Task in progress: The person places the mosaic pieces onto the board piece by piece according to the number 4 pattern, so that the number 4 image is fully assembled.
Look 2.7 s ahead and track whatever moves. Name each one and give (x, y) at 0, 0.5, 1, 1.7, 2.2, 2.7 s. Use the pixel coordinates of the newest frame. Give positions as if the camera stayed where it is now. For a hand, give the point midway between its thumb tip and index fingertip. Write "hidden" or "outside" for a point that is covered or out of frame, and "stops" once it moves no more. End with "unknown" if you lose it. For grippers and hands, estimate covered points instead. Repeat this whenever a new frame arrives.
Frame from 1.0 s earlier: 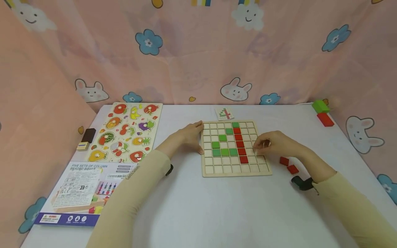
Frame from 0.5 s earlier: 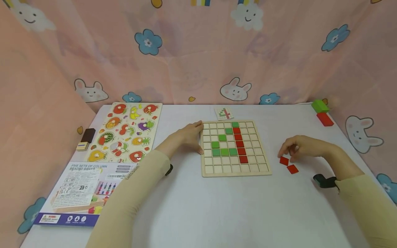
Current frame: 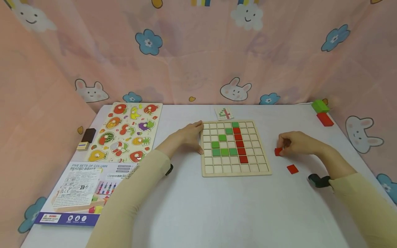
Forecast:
red square mosaic tile: (279, 152) (248, 162) (246, 168) stops
red square mosaic tile: (293, 169) (293, 169) (293, 169) (292, 169) (278, 149) (250, 150)
right hand: (280, 153) (252, 160) (251, 165) (291, 169) (279, 150) (251, 147)

